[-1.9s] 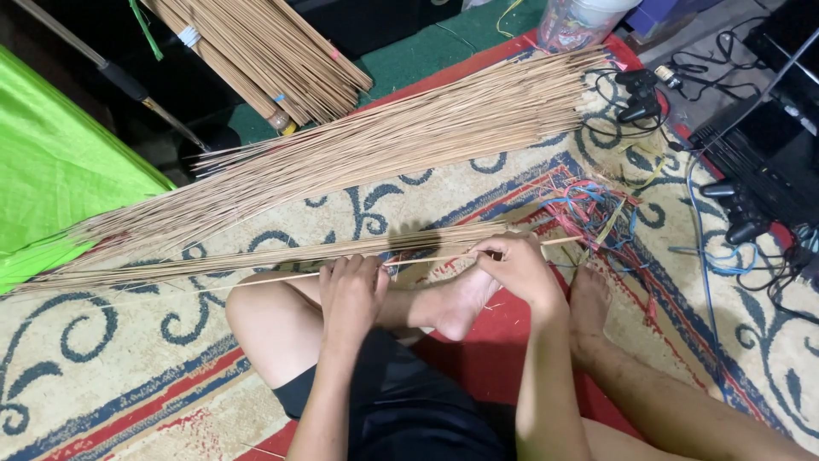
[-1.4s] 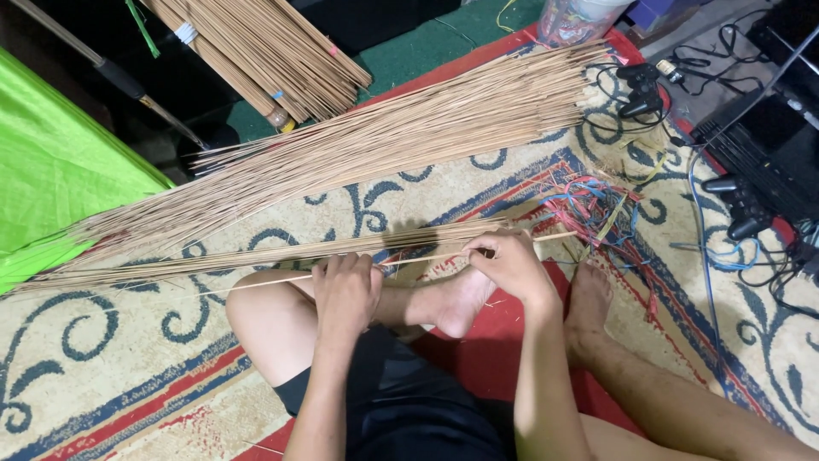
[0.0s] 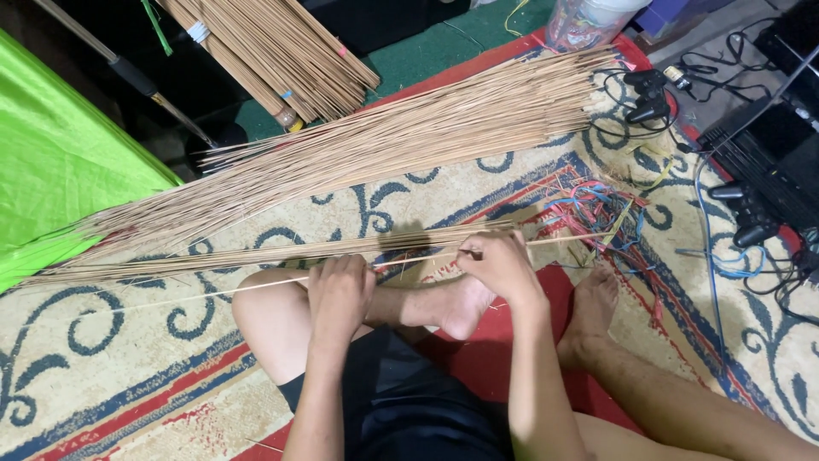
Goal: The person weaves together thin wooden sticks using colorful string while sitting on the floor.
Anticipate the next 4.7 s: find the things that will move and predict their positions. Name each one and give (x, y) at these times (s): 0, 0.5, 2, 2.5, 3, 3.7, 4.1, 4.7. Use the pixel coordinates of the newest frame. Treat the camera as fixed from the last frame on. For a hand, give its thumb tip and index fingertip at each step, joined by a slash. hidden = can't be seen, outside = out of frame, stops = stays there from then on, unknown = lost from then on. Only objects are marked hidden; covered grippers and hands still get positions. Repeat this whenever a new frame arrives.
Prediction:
thin wooden stick: (388, 262) (386, 265) (380, 268) (380, 270) (381, 264) (374, 271) (390, 259) (383, 258)
left hand: (367, 271)/(362, 274) (367, 272)/(355, 275) (361, 273)/(353, 280) (367, 275)/(360, 280) (362, 269)/(355, 272) (401, 269)/(397, 272) (389, 260)/(375, 261) (372, 259)/(364, 263)
right hand: (449, 261)/(456, 259) (458, 263)/(459, 259) (479, 263)/(467, 258) (487, 268)/(489, 270) (481, 259)/(481, 260) (473, 265)/(477, 269) (470, 264)/(482, 271) (451, 253)/(472, 261)

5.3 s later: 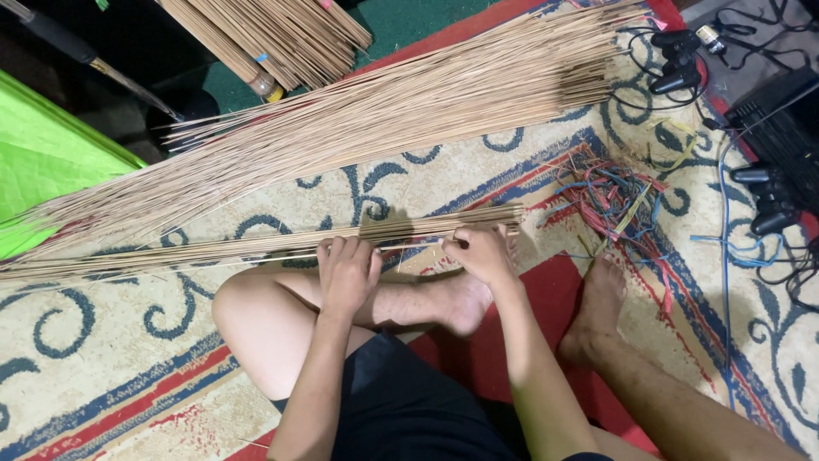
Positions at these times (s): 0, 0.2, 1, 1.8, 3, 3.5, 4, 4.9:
thin wooden stick: (386, 248) (360, 256) (376, 244) (390, 246) (404, 246) (399, 246) (386, 244) (388, 242)
left hand: (377, 253)/(369, 256) (392, 255)/(385, 260) (360, 251)/(348, 256) (384, 249)/(377, 254) (399, 253)/(395, 255) (390, 254)/(385, 255) (371, 252)/(366, 254) (374, 251)/(369, 253)
right hand: (440, 248)/(458, 254) (426, 250)/(433, 257) (446, 247)/(460, 251) (443, 246)/(444, 239) (465, 249)/(458, 244) (462, 250)/(455, 244) (460, 246)/(456, 239) (453, 243)/(452, 237)

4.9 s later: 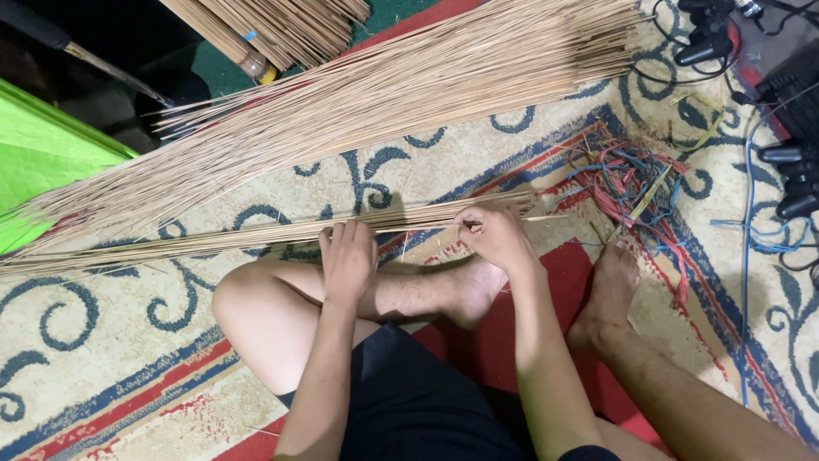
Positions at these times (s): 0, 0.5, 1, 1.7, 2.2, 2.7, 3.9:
left hand: (370, 239)/(365, 241) (375, 237)/(370, 239) (382, 238)/(377, 241) (328, 230)/(322, 231) (346, 228)/(342, 226) (362, 246)/(351, 219) (349, 241)/(342, 224)
right hand: (451, 231)/(450, 225) (479, 221)/(474, 221) (451, 226)/(446, 223) (487, 201)/(487, 200) (488, 211)/(481, 209) (494, 230)/(491, 194) (490, 227)/(494, 212)

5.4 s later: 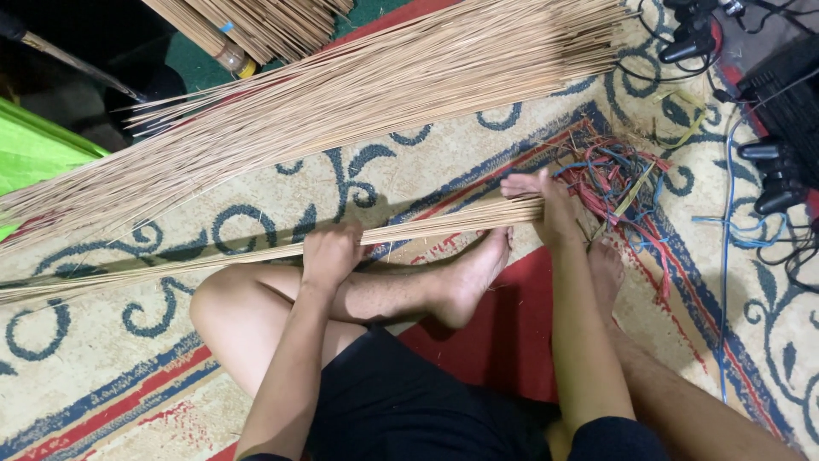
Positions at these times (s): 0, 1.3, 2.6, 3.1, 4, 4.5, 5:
small bundle of thin sticks: (269, 254) (256, 242) (261, 251) (262, 252) (259, 251) (264, 255) (266, 250)
left hand: (367, 241)/(356, 240) (324, 228)/(325, 224) (353, 245)/(342, 242) (356, 238)/(343, 231) (340, 244)/(333, 234) (354, 243)/(344, 235) (355, 239)/(341, 236)
right hand: (548, 169)/(512, 176) (493, 206)/(500, 227) (541, 162)/(481, 173) (540, 171)/(522, 165) (540, 169)/(499, 171) (555, 165)/(515, 158) (499, 182)/(497, 170)

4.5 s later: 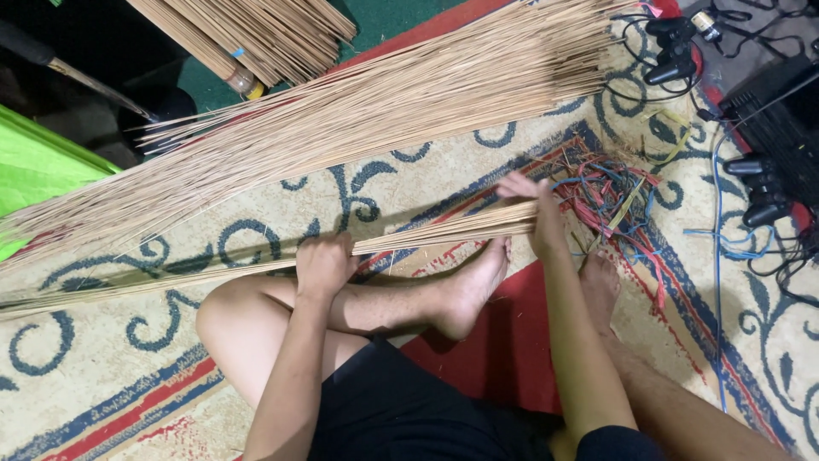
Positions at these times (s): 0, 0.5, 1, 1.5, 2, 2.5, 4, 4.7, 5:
thin wooden stick: hidden hidden hidden hidden hidden hidden (373, 237) (407, 251) (389, 244)
left hand: (354, 256)/(345, 248) (355, 252)/(341, 249) (355, 267)/(351, 252) (360, 251)/(353, 242) (342, 209)/(331, 194) (333, 211)/(323, 187) (353, 254)/(345, 259) (399, 257)/(388, 263) (370, 250)/(363, 259)
right hand: (547, 179)/(509, 173) (494, 195)/(491, 183) (458, 238)/(458, 223) (456, 246)/(456, 230) (446, 217)/(443, 196) (426, 184)/(421, 153) (465, 235)/(463, 233) (423, 255)/(424, 254) (438, 248)/(436, 247)

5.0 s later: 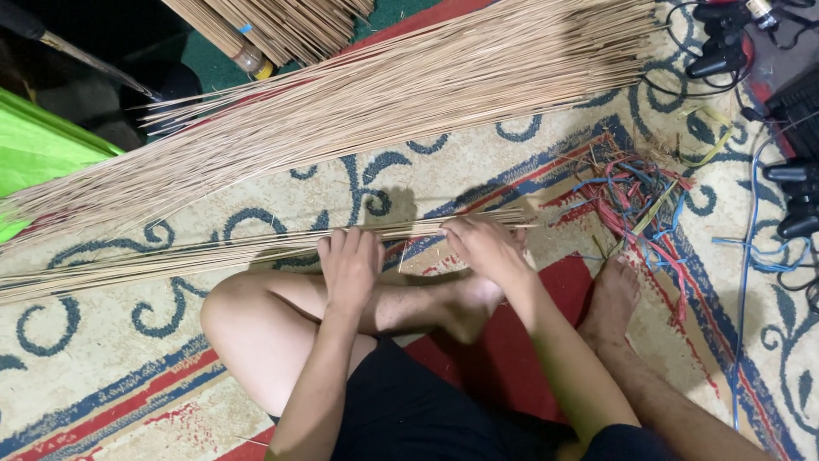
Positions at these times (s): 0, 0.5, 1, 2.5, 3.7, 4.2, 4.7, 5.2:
thin wooden stick: (397, 232) (403, 235) (403, 228) (425, 278) (478, 287) (465, 262) (455, 273) (460, 285)
left hand: (377, 238)/(369, 246) (386, 241)/(377, 247) (380, 235)/(373, 240) (381, 296)/(363, 308) (436, 296)/(427, 294) (441, 269)/(431, 267) (427, 282)/(422, 280) (419, 292)/(414, 298)
right hand: (448, 238)/(446, 237) (439, 237)/(429, 234) (445, 228)/(438, 227) (501, 275)/(504, 265) (559, 285)/(555, 282) (545, 266)/(541, 264) (518, 271)/(519, 267) (506, 287)/(509, 285)

